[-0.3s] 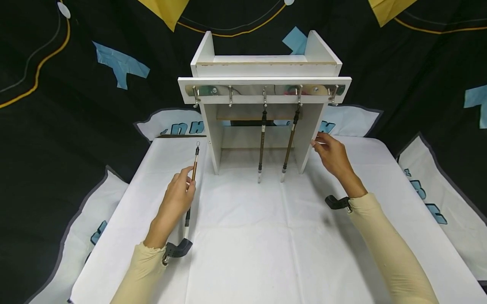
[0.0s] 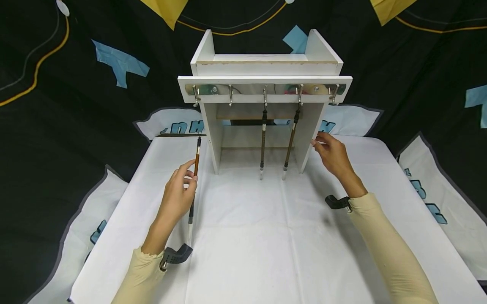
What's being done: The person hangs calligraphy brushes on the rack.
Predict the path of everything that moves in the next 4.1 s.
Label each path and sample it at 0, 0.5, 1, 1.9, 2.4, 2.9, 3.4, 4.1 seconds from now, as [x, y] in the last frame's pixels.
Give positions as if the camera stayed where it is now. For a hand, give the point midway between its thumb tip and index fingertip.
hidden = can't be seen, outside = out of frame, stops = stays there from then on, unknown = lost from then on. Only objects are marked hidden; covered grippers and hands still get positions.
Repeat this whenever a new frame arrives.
brown calligraphy brush: [194, 187] [206, 175] [216, 166] [224, 160] [225, 159] [226, 157] [227, 153] [228, 148]
left hand: [191, 168] [203, 163] [212, 155] [220, 148] [220, 147] [221, 146] [221, 145] [223, 140]

